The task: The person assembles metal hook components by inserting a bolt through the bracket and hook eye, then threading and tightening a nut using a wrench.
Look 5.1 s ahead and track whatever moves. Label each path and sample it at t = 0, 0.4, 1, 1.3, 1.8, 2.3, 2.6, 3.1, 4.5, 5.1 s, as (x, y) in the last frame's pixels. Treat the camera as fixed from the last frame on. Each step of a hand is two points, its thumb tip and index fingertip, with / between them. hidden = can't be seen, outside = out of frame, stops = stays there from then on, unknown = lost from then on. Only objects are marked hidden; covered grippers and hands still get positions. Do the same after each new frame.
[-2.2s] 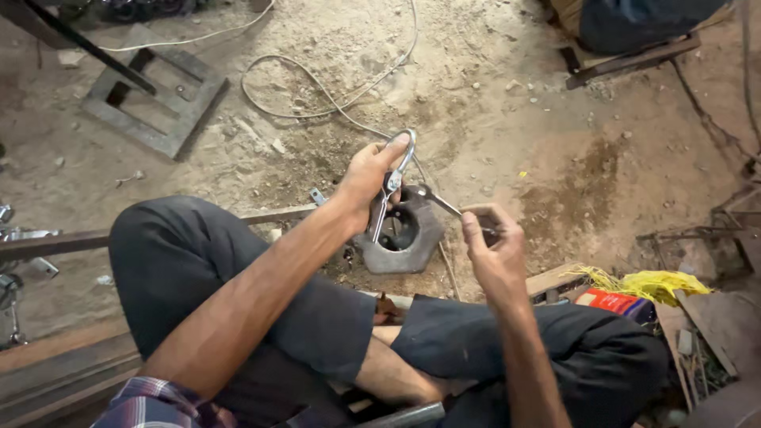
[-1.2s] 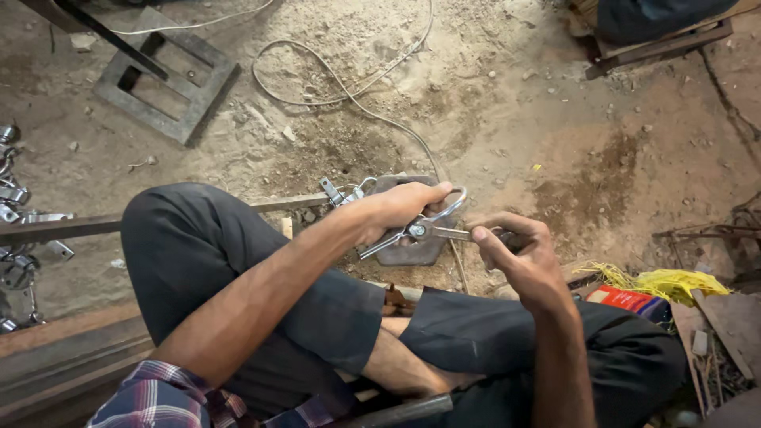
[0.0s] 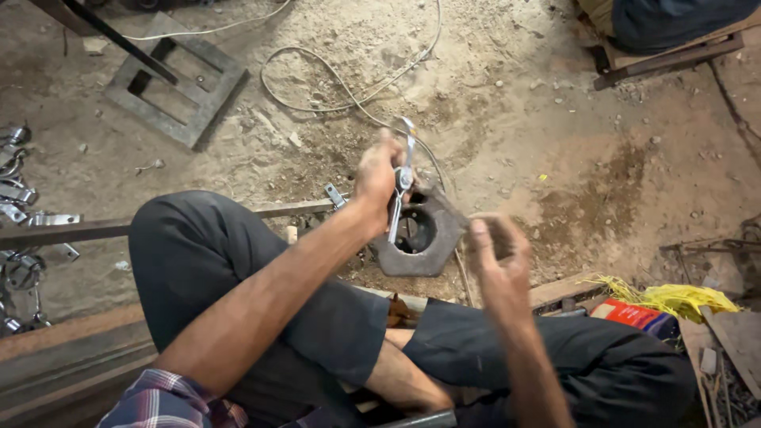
chrome ring hook with bracket and bolt: (403, 180) (422, 222) (405, 182) (405, 175) (425, 241) (419, 204) (407, 186) (417, 198) (413, 197) (431, 185)
open-end steel wrench: (458, 218) (474, 232) (429, 223) (452, 219) (468, 250) (450, 227) (420, 228) (482, 220) (439, 223) (449, 220)
left hand: (381, 131)/(401, 159) (439, 175)/(438, 205) (371, 130)/(394, 149) (378, 128)/(394, 154) (454, 197)/(451, 227) (413, 148)/(420, 181) (376, 135)/(400, 160) (407, 143)/(423, 172) (389, 147)/(410, 169) (414, 154)/(419, 166)
right hand: (474, 222)/(465, 230) (496, 231)/(490, 237) (444, 233)/(428, 252) (470, 230)/(455, 233) (479, 251)/(477, 254) (456, 230)/(454, 253) (430, 236)/(414, 273) (492, 230)/(488, 209) (443, 237)/(446, 225) (447, 233)/(448, 236)

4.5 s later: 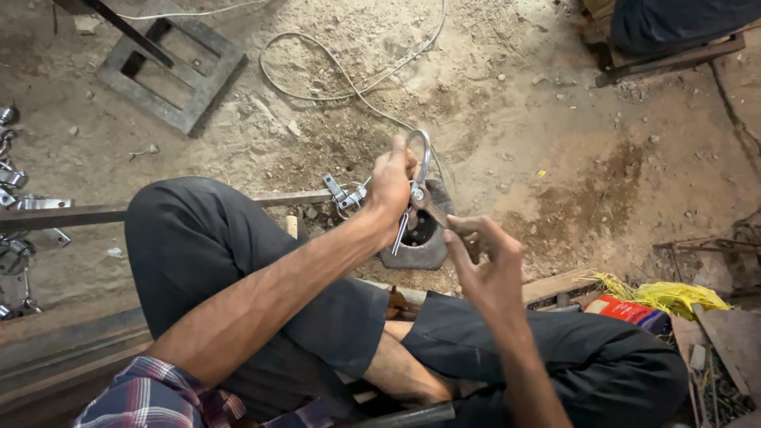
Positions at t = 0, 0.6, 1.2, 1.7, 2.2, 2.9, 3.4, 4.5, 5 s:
chrome ring hook with bracket and bolt: (416, 191) (435, 180) (443, 180) (435, 182) (454, 199) (436, 199) (420, 189) (430, 194) (429, 176)
open-end steel wrench: (442, 219) (452, 216) (469, 221) (463, 215) (452, 224) (457, 238) (468, 210) (450, 229) (434, 221)
left hand: (393, 139)/(414, 162) (419, 147)/(423, 159) (467, 175)/(432, 157) (456, 186)/(431, 153) (459, 208)/(455, 174) (438, 182)/(445, 166) (439, 141)/(435, 174) (457, 177)/(440, 181) (452, 163)/(427, 171)
right hand: (446, 233)/(450, 221) (450, 230)/(451, 232) (467, 227)/(465, 231) (474, 231)/(475, 220) (467, 237)/(462, 226) (481, 247)/(478, 242) (479, 214)/(477, 213) (452, 226)/(453, 250) (441, 232)/(438, 267)

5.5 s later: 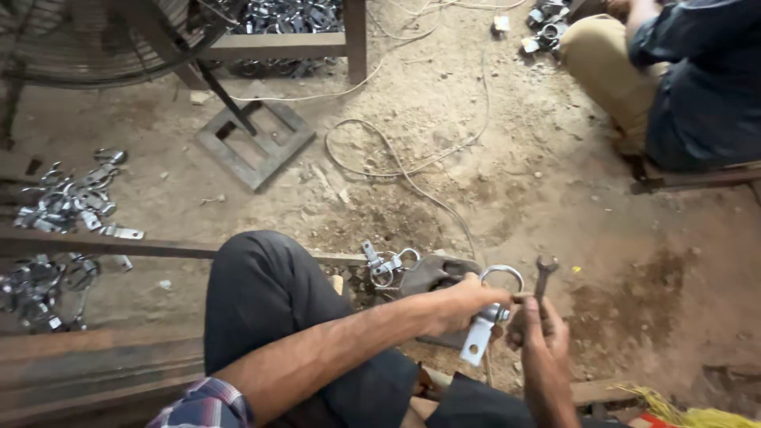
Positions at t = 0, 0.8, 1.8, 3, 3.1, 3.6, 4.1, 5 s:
chrome ring hook with bracket and bolt: (493, 311) (409, 204) (410, 214) (474, 245) (473, 245) (455, 256) (474, 281) (485, 276)
open-end steel wrench: (540, 291) (479, 284) (494, 292) (477, 353) stops
left hand: (510, 297)/(493, 294) (432, 206)/(419, 200) (422, 234)/(415, 219) (474, 234)/(473, 236) (471, 233)/(469, 238) (456, 248)/(448, 244) (475, 264)/(473, 270) (491, 243)/(489, 234)
right hand: (530, 300)/(516, 305) (476, 289)/(480, 294) (487, 287)/(522, 261) (506, 261)/(512, 241) (494, 259)/(499, 241) (484, 289)/(481, 281) (499, 315)/(498, 307) (540, 299)/(523, 293)

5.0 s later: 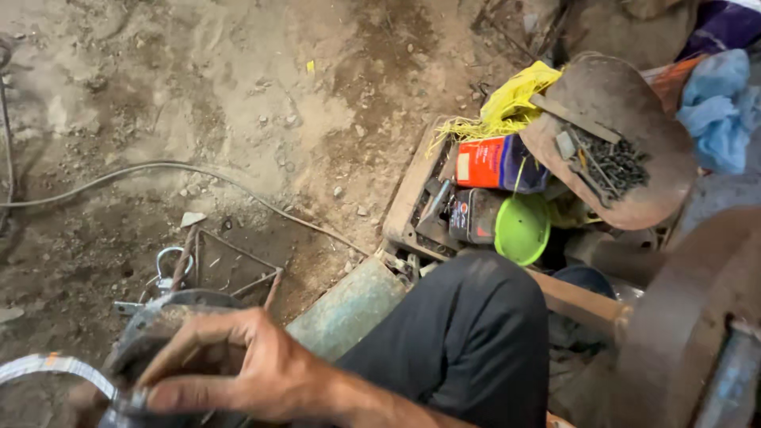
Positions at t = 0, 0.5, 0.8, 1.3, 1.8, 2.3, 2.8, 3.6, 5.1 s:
chrome ring hook with bracket and bolt: (117, 413) outside outside outside hidden hidden hidden outside outside
left hand: (27, 405)/(38, 360) (15, 403)/(38, 342) outside/(56, 367) outside outside outside outside (51, 417)/(85, 391) outside
right hand: (167, 405)/(163, 395) outside/(150, 426) outside/(153, 390) outside/(133, 394) outside outside outside outside outside

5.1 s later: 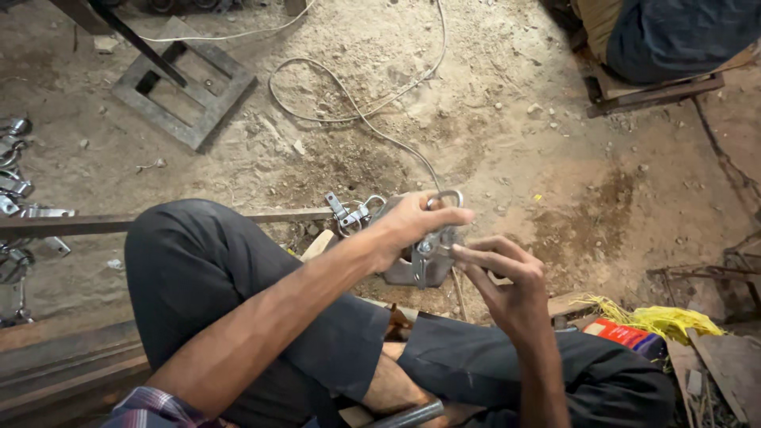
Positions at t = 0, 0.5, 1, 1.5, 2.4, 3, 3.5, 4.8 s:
chrome ring hook with bracket and bolt: (428, 241) (424, 250) (432, 241) (416, 216) (427, 202) (426, 213) (389, 199) (414, 244)
open-end steel wrench: (465, 258) (464, 257) (466, 259) (436, 251) (420, 270) (429, 283) (459, 250) (465, 249)
left hand: (469, 214)/(456, 218) (468, 227)/(460, 228) (469, 205)/(458, 209) (435, 171)/(415, 178) (461, 189)/(421, 185) (463, 209)/(425, 198) (410, 152)/(389, 155) (457, 204)/(449, 218)
right hand: (463, 264)/(457, 243) (466, 273)/(458, 253) (470, 270)/(467, 250) (435, 255)/(436, 239) (424, 273)/(417, 240) (431, 273)/(415, 246) (459, 264)/(452, 241) (480, 258)/(475, 239)

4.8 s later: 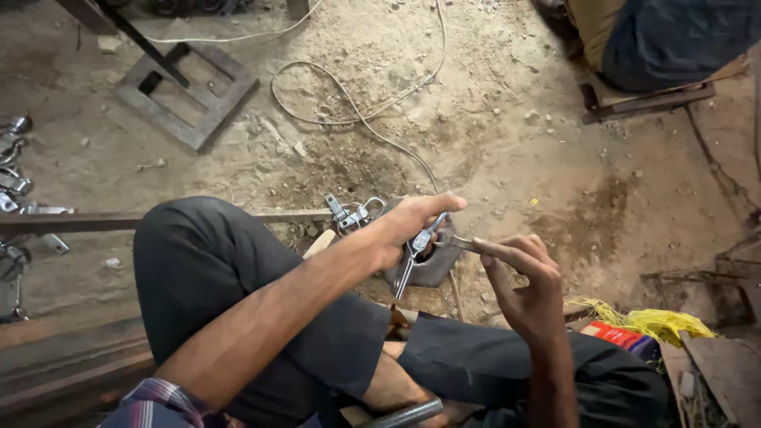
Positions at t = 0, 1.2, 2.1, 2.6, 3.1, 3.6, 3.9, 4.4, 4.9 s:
chrome ring hook with bracket and bolt: (420, 241) (417, 234) (414, 220) (404, 209) (422, 191) (461, 185) (472, 184) (418, 191) (430, 160)
open-end steel wrench: (471, 246) (455, 251) (442, 244) (419, 245) (443, 233) (478, 222) (483, 230) (474, 270) (485, 232)
left hand: (463, 202)/(454, 216) (458, 194)/(455, 204) (441, 173)/(435, 182) (414, 157)/(399, 171) (439, 165)/(424, 159) (476, 191)/(445, 148) (494, 199)/(470, 147) (460, 230)/(515, 225) (423, 148)/(428, 140)
right hand: (484, 256)/(479, 237) (459, 265)/(448, 236) (444, 258)/(440, 231) (416, 255)/(428, 227) (445, 248)/(442, 239) (479, 236)/(464, 251) (487, 231)/(472, 248) (478, 256)/(470, 277) (489, 245)/(475, 256)

